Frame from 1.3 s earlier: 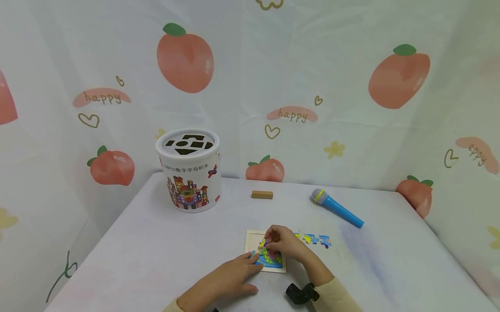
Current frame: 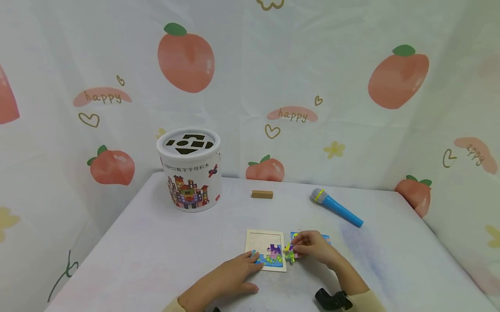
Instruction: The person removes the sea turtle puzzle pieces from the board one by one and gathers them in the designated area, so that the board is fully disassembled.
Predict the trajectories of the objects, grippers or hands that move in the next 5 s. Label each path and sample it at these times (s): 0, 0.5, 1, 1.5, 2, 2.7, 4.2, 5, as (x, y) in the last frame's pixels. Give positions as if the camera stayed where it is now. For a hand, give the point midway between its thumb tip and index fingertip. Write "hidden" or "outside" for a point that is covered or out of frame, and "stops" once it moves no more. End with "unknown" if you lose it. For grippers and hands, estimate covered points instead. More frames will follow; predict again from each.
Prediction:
green, yellow and purple center puzzle piece: (291, 253) (308, 256) (314, 255) stops
right hand: (290, 248) (308, 251) (315, 252) (316, 254) (316, 259) (316, 257) (274, 245) (270, 249)

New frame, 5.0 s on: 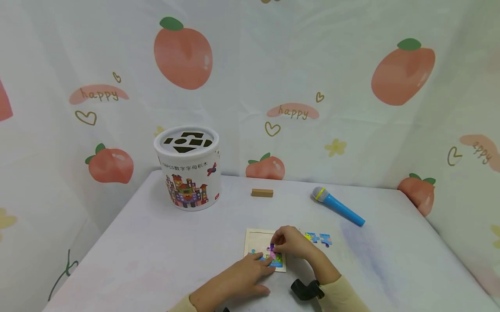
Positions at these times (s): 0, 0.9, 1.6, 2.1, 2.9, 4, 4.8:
purple edge puzzle piece: (273, 248) (274, 247) (275, 246) (287, 247) (312, 246) (330, 252) (328, 253)
right hand: (270, 249) (272, 248) (273, 246) (285, 245) (309, 246) (331, 252) (331, 254)

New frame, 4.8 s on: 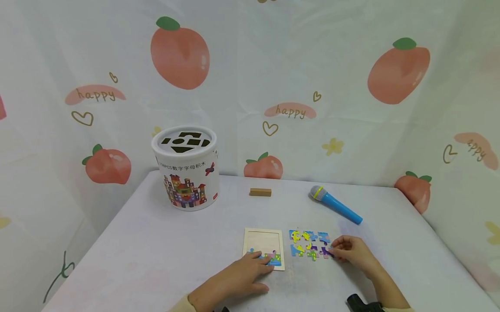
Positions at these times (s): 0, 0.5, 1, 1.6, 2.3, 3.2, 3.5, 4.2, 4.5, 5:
left hand: (271, 284) (271, 284) (270, 284) (270, 282) (256, 250) (245, 253) unknown
right hand: (329, 252) (329, 256) (329, 256) (330, 255) (298, 247) (249, 254) stops

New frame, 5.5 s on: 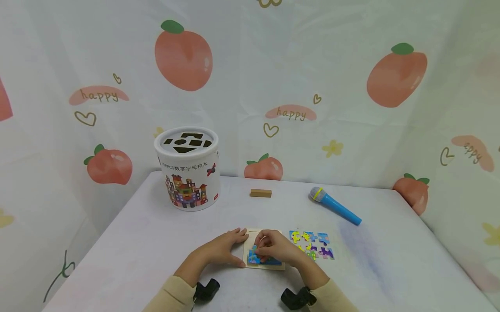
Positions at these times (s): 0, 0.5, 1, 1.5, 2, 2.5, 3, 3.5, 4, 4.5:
blue corner puzzle piece: (254, 256) (274, 257) (291, 262) (299, 267) stops
right hand: (252, 251) (273, 252) (289, 258) (297, 263) (299, 269) (300, 274) (301, 274) (293, 263) (273, 254) (263, 258)

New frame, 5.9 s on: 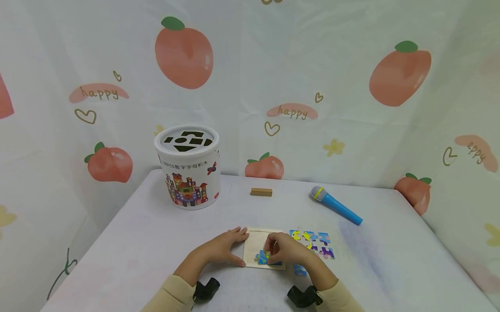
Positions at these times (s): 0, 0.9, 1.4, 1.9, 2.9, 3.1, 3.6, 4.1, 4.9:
blue and green edge puzzle piece: (263, 257) (273, 257) (285, 258) (302, 260) (316, 270) stops
right hand: (264, 259) (274, 255) (287, 257) (303, 260) (319, 269) (319, 273) (317, 275) (317, 274) (303, 259)

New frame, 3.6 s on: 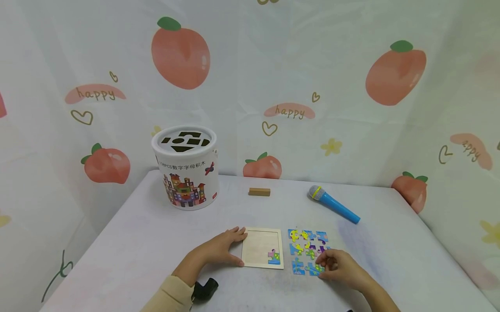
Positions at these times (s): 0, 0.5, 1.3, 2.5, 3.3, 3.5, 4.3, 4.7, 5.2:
pink, green and blue corner puzzle piece: (274, 257) (274, 257) (274, 257) (275, 258) (274, 257) (274, 257) (294, 259) (308, 262) (324, 262)
right hand: (316, 274) (315, 273) (301, 258) (270, 256) (272, 256) (271, 254) (292, 255) (307, 258) (323, 257)

